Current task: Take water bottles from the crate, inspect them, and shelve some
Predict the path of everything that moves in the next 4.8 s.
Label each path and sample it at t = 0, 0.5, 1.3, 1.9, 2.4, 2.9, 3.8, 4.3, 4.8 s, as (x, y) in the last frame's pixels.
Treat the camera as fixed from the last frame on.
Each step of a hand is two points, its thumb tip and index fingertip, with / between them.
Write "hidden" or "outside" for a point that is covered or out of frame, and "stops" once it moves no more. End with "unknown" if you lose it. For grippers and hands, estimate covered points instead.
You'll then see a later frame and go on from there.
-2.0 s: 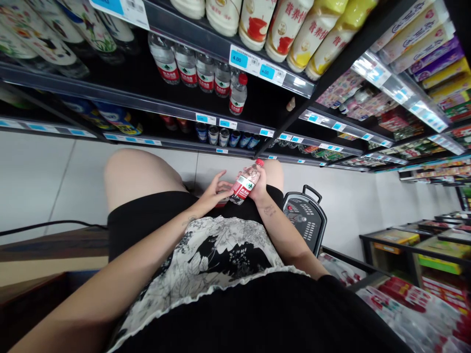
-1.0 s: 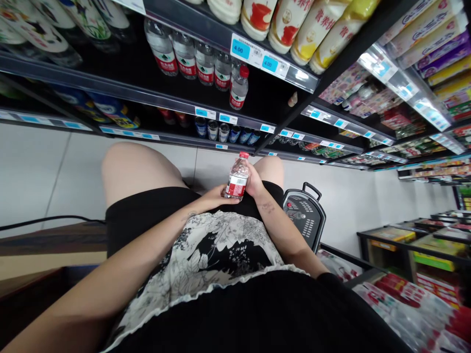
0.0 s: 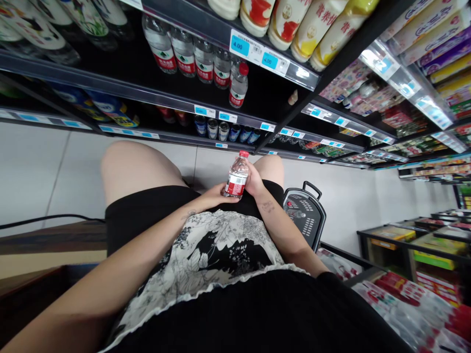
left hand: (240, 201)/(240, 190) (240, 200)/(239, 189) (239, 200)/(239, 189) (239, 200)/(239, 189) (239, 200)/(239, 189) (240, 200)/(240, 189) (239, 200)/(239, 189) (238, 192)/(234, 182) (228, 177)/(234, 187)

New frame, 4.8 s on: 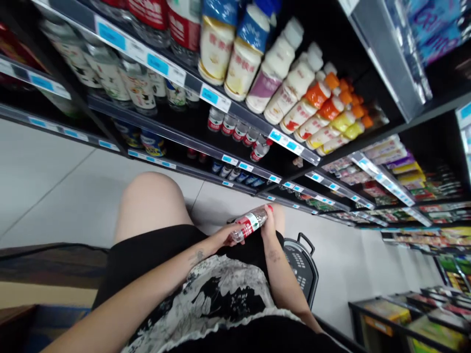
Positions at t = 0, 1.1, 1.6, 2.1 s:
small clear water bottle with red cap and label: (250, 224) (246, 142) hidden hidden
left hand: (246, 223)/(247, 233) (223, 209)/(230, 216) (230, 209)/(236, 218) (232, 208)/(235, 217)

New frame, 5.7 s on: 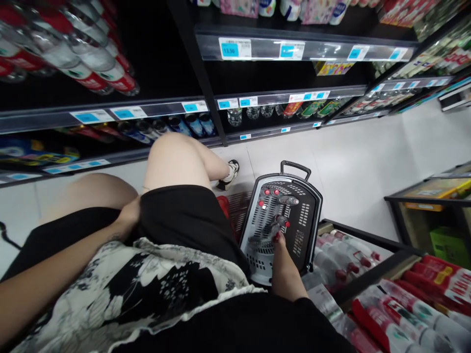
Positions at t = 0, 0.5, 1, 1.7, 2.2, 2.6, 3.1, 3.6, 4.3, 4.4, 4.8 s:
small clear water bottle with red cap and label: hidden hidden (274, 221) (78, 222) (117, 197) (123, 195) (123, 197) (121, 199) (116, 201) (115, 201) (120, 199)

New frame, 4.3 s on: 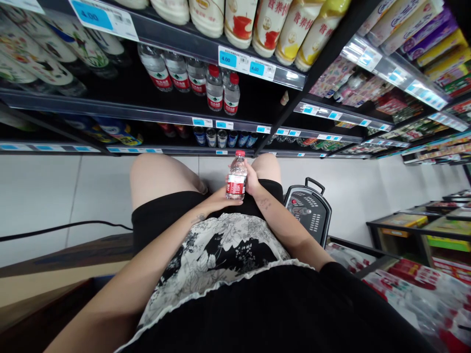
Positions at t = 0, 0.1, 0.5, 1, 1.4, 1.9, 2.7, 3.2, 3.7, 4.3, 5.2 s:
small clear water bottle with red cap and label: (237, 177) (237, 178) (238, 177) (236, 174) (246, 180) (246, 177) (241, 176) stops
left hand: (244, 202)/(242, 193) (244, 202)/(242, 194) (245, 202)/(243, 194) (243, 195)/(232, 183) (244, 196)/(246, 195) (248, 197)/(245, 195) (240, 191)/(243, 198) (245, 201)/(243, 202) stops
right hand: (245, 157)/(231, 166) (245, 156)/(231, 166) (245, 160)/(231, 168) (242, 160)/(237, 165) (260, 156)/(244, 163) unknown

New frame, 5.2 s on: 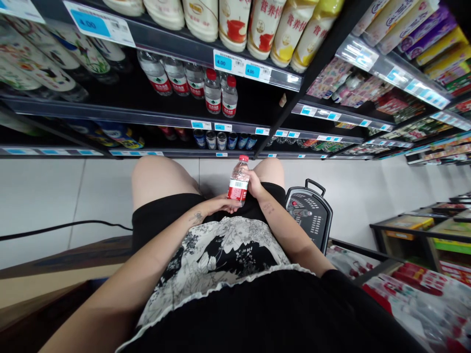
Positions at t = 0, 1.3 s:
left hand: (242, 205)/(239, 205) (215, 176)/(225, 183)

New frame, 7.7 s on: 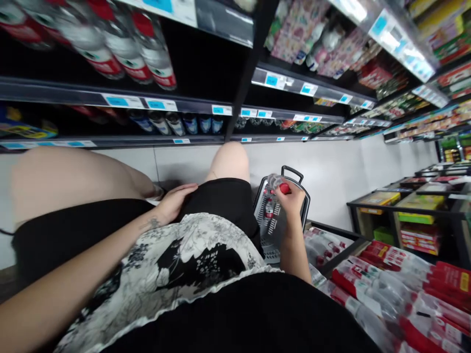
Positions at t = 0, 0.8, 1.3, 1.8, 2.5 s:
small clear water bottle with red cap and label: (277, 184) (157, 182) (177, 184) (189, 180) (192, 184)
left hand: (200, 188)/(198, 184) (138, 185)/(173, 192) (187, 209)/(191, 196) (196, 202)/(195, 188) (185, 205)/(199, 206)
right hand: (277, 188)/(279, 181) (161, 143)/(160, 146) (194, 150)/(164, 175) (209, 152)/(178, 168) (192, 181)/(189, 169)

